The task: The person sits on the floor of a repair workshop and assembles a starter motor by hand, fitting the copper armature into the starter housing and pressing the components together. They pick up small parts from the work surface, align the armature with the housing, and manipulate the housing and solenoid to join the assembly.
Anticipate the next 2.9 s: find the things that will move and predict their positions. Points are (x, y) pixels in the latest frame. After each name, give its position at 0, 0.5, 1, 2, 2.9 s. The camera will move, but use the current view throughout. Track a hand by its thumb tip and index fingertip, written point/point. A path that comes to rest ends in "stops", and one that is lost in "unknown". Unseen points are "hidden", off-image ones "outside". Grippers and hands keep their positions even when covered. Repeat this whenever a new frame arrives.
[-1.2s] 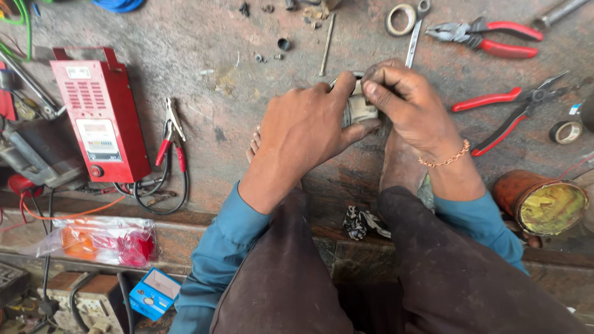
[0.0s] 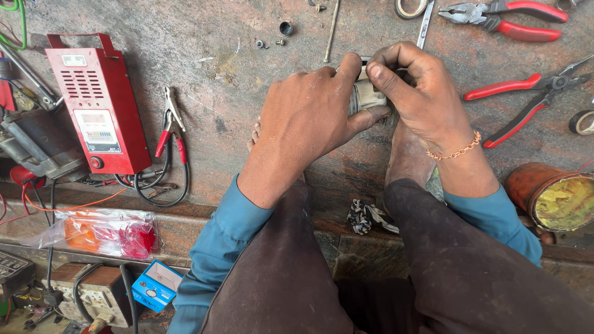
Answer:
left hand: (378, 115)/(349, 68) (375, 116)/(342, 67) (374, 115)/(344, 63) (375, 118)/(343, 66) (375, 127)/(351, 52)
right hand: (372, 73)/(372, 75) (382, 53)/(374, 73) (378, 60)/(384, 76) (373, 64)/(377, 78) (453, 116)/(461, 107)

